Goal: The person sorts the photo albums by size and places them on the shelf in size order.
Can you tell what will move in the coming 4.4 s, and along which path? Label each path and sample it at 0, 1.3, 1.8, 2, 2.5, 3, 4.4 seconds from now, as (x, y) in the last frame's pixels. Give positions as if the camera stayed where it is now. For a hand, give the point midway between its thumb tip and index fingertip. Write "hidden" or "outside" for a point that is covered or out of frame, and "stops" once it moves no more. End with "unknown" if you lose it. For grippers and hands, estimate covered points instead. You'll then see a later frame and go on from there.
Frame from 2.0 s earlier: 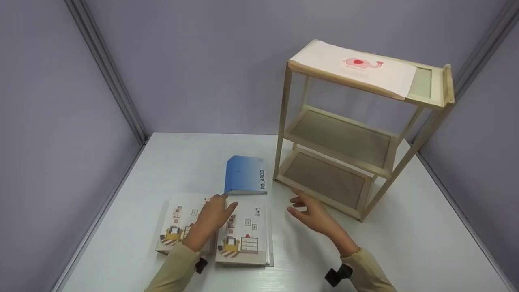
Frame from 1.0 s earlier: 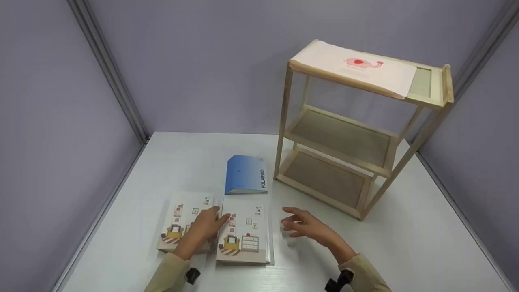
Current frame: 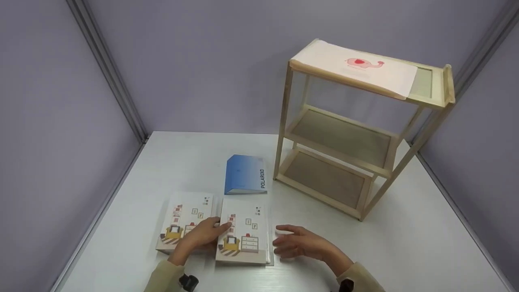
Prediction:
white photo album with room illustration: (243, 230) (246, 232) (252, 234) (252, 234) (253, 233) (253, 232) (255, 229)
left hand: (228, 220) (230, 229) stops

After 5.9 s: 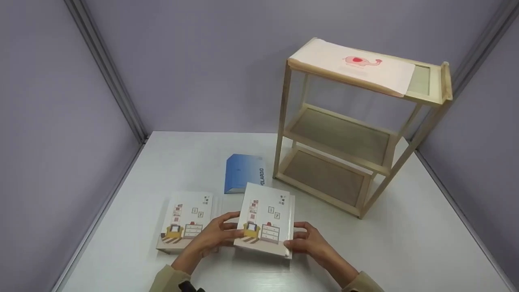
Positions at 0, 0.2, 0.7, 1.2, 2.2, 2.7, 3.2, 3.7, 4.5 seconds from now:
white photo album with room illustration: (266, 219) (267, 216) (271, 211) (272, 208) (277, 202) (280, 196) (283, 192) (285, 188) (289, 182)
left hand: (244, 219) (245, 216) (249, 210) (251, 207) (255, 202) (259, 196) (261, 191) (263, 186) (264, 180)
right hand: (288, 231) (289, 228) (293, 224) (295, 221) (300, 215) (303, 210) (304, 207) (307, 204) (309, 200)

